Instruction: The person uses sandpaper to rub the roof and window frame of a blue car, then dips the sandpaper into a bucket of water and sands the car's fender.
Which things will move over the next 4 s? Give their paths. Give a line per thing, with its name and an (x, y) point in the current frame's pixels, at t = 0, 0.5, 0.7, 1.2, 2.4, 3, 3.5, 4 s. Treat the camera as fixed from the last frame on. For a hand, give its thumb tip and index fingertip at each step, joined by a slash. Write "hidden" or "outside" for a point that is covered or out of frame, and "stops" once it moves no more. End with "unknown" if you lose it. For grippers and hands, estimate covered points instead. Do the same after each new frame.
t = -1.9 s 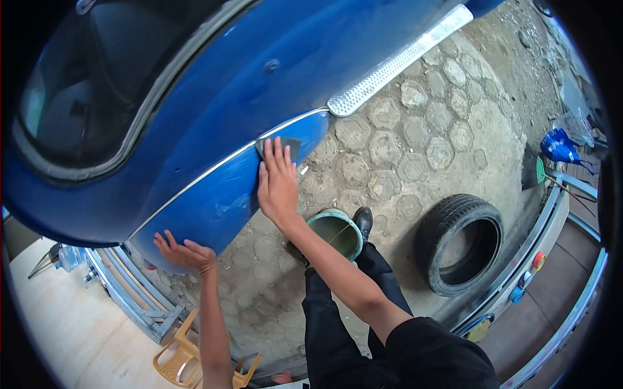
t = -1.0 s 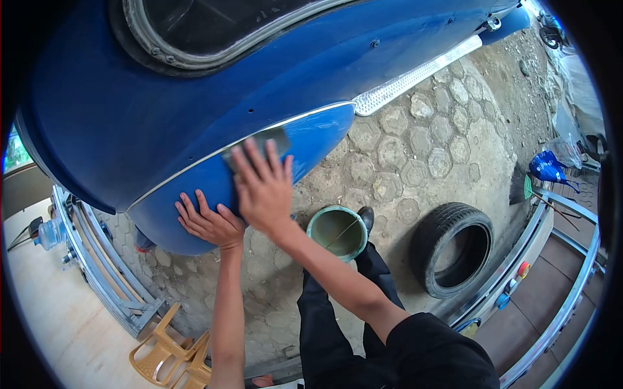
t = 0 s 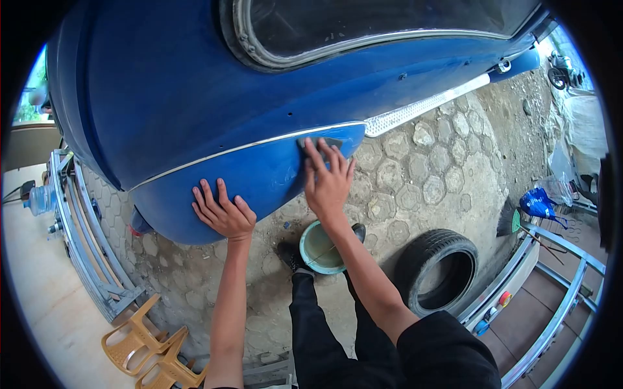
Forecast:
dark gray sandpaper sheet: (320, 147) (279, 151) (286, 155) (311, 151) (326, 147) (357, 143) (362, 134) (367, 127)
right hand: (299, 165)/(299, 142) (263, 175)/(259, 148) (274, 177)/(268, 153) (290, 167)/(287, 143) (317, 162)/(317, 141) (344, 152)/(348, 135) (358, 139)/(360, 129) (363, 134)/(364, 127)

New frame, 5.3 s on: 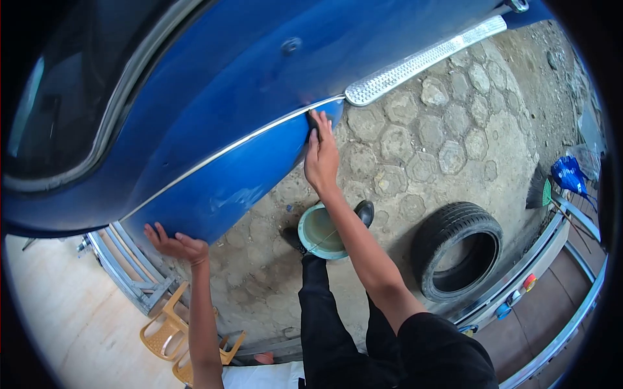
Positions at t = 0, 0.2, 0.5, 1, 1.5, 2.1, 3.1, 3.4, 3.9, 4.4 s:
dark gray sandpaper sheet: (316, 118) (261, 147) (253, 155) (208, 185) (254, 169) (242, 193) (268, 175) (279, 167) (322, 122) (338, 108)
right hand: (306, 134)/(309, 110) (255, 165)/(249, 138) (240, 176)/(237, 147) (218, 203)/(202, 178) (233, 191)/(234, 164) (232, 203)/(243, 177) (261, 180)/(274, 154) (279, 169)/(294, 147) (316, 133)/(325, 120) (333, 115)/(337, 109)

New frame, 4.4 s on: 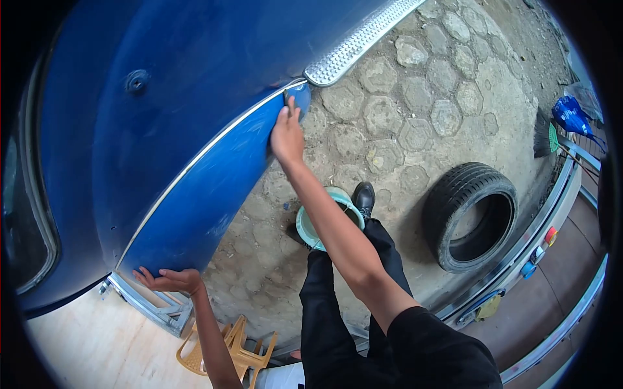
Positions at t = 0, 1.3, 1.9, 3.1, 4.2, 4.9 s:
dark gray sandpaper sheet: (289, 98) (280, 107) (266, 107) (229, 145) (233, 141) (288, 103)
right hand: (283, 109)/(291, 99) (269, 120)/(272, 100) (273, 130)/(258, 110) (234, 162)/(214, 149) (237, 161)/(217, 145) (283, 119)/(277, 95)

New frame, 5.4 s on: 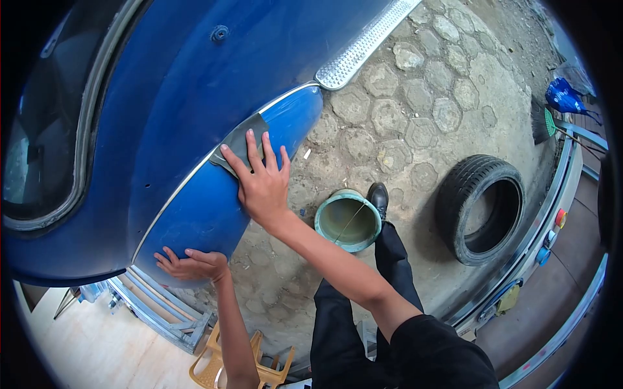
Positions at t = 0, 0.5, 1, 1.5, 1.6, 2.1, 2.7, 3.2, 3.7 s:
dark gray sandpaper sheet: (239, 145) (293, 100) (308, 96) (199, 185) (198, 185) (265, 140) (201, 176) (232, 215) (262, 207)
right hand: (247, 168)/(225, 145) (295, 120)/(285, 101) (303, 113)/(301, 92) (209, 211)/(186, 184) (212, 210)/(186, 189) (260, 161)/(253, 134) (206, 203)/(190, 182) (237, 237)/(225, 216) (256, 218)/(258, 197)

